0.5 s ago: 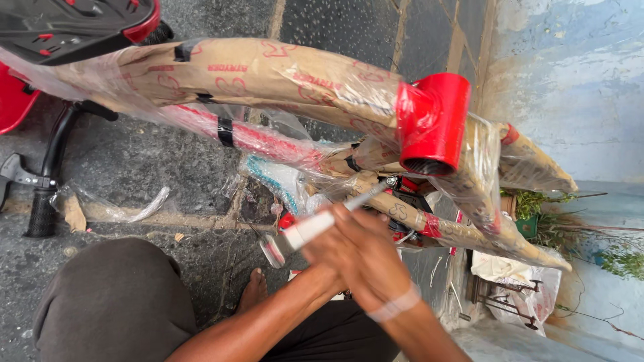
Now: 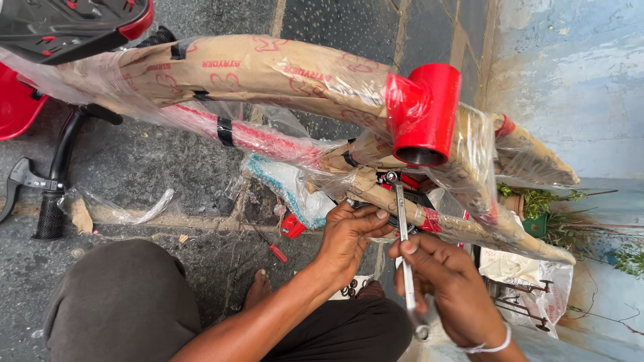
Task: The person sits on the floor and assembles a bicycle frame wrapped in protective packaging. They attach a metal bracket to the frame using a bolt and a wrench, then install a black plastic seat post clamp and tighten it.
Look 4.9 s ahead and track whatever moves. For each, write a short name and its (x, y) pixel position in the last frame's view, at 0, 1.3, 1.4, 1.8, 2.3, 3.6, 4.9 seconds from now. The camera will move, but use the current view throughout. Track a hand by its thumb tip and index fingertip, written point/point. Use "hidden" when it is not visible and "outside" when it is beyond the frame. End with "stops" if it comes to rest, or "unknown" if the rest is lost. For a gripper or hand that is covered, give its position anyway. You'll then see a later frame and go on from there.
silver ring wrench: (406, 251) (381, 259) (404, 258) (393, 259) (339, 224) (354, 245) (409, 256)
red bicycle frame wrapped in paper and plastic: (332, 88) (330, 91) (329, 84) (324, 87) (329, 80) (336, 83) (353, 91)
left hand: (383, 213)/(381, 201) (375, 219)/(370, 213) (382, 219)/(373, 211) (381, 222)/(379, 209) (370, 229)/(367, 219) (383, 212)/(381, 203) (385, 212)/(387, 198)
right hand: (409, 246)/(392, 256) (386, 251)/(367, 256) (408, 248)/(388, 253) (395, 249)/(375, 256) (346, 221)/(327, 227) (350, 249)/(336, 245) (415, 244)/(393, 245)

